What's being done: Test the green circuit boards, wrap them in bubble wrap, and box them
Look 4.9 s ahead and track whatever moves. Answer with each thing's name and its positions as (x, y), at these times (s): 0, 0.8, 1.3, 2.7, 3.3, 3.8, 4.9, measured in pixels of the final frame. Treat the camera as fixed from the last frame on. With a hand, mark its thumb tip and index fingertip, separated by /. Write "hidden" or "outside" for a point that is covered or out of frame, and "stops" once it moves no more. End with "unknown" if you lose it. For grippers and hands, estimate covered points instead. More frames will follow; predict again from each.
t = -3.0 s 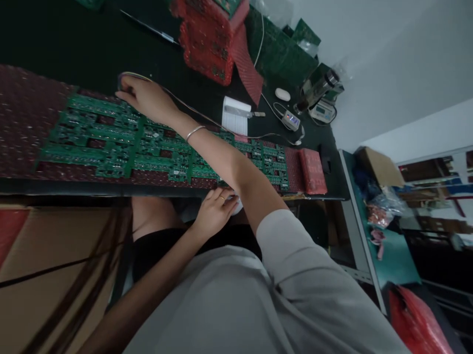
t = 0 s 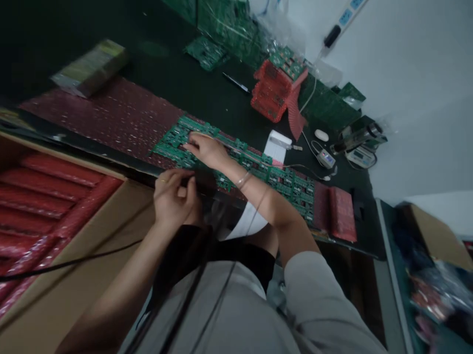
test cable with connector: (255, 152) (231, 144) (250, 161) (244, 155) (229, 138) (226, 137) (256, 147)
left hand: (194, 180)/(196, 177) (265, 217)/(267, 219) (168, 157)/(168, 160) (187, 176)/(188, 167) (226, 193)/(226, 188) (264, 217)/(268, 223) (174, 127)/(172, 130)
right hand: (180, 142)/(189, 148) (183, 140)/(190, 144) (186, 136)/(193, 145) (169, 133)/(169, 139) (165, 130)/(185, 136) (170, 127)/(184, 131) (205, 137)/(208, 141)

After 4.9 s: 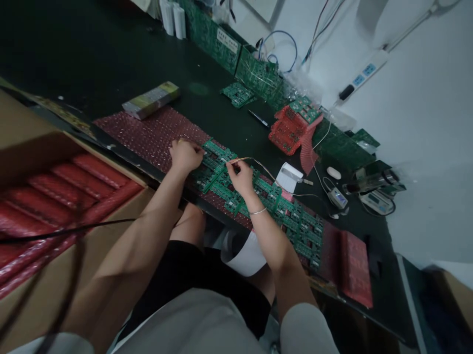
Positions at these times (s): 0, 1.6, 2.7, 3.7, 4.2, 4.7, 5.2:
test cable with connector: (270, 175) (281, 158) stops
long red bubble wrap sheet: (218, 202) (218, 202) (345, 253) (368, 258) (330, 233) (331, 241) (324, 232)
left hand: (202, 150)/(199, 151) (268, 222)/(276, 206) (316, 258)/(317, 244) (325, 264)/(326, 247) (314, 228)/(315, 221) (317, 248)/(316, 235) (293, 235)/(298, 216)
right hand: (226, 162)/(227, 165) (318, 230)/(324, 225) (376, 277)/(371, 268) (352, 259)/(379, 244) (319, 238)/(328, 218) (333, 243)/(347, 224) (326, 227)/(327, 210)

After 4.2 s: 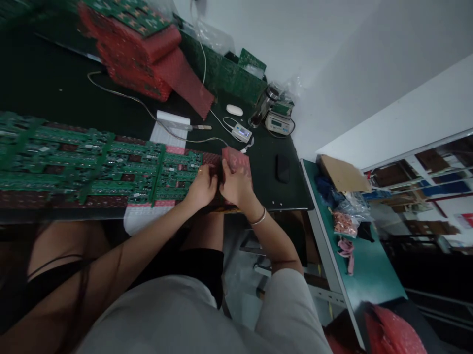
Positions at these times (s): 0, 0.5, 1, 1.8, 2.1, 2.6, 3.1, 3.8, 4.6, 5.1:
long red bubble wrap sheet: (235, 172) (231, 179) (215, 173) (181, 176) (193, 171) (184, 169) (182, 168) (157, 168) (133, 169) (135, 161)
left hand: (213, 175)/(216, 168) (217, 192)/(220, 180) (199, 192)/(200, 171) (172, 200)/(169, 181) (165, 188)/(172, 174) (139, 189)/(150, 173) (124, 187)/(141, 174) (124, 191)/(140, 177) (101, 193)/(104, 168) (99, 188)/(103, 163)
right hand: (222, 182)/(226, 159) (236, 179)/(247, 157) (214, 168)/(216, 152) (194, 174)/(216, 163) (204, 170)/(210, 146) (191, 167)/(192, 149) (191, 167)/(193, 149) unknown

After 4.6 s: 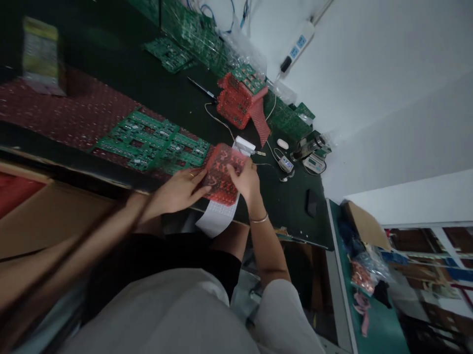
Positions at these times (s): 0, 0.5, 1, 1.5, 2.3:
long red bubble wrap sheet: (224, 174) (227, 169) (225, 165) (207, 158) (191, 154)
left hand: (205, 186)/(205, 168) (200, 181)/(204, 164) (173, 169)/(186, 156) (167, 159)/(170, 142) (185, 179)/(172, 148)
right hand: (223, 166)/(237, 158) (232, 168)/(244, 153) (227, 162)/(228, 150) (190, 145)/(193, 146) (195, 150)/(196, 154)

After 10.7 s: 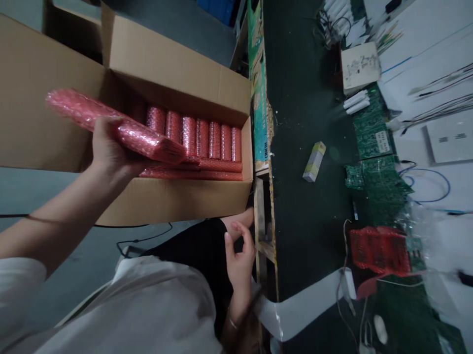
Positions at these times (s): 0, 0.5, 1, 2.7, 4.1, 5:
red bubble-wrapped stack of boards: (386, 252) (386, 252) (386, 252) (386, 252) (345, 267) (341, 279)
green circuit board panel: hidden hidden hidden (462, 276) (363, 279) (352, 353)
right hand: (230, 233)/(233, 225) (230, 234)/(232, 225) (228, 234)/(231, 225) (402, 289)/(385, 285) unknown

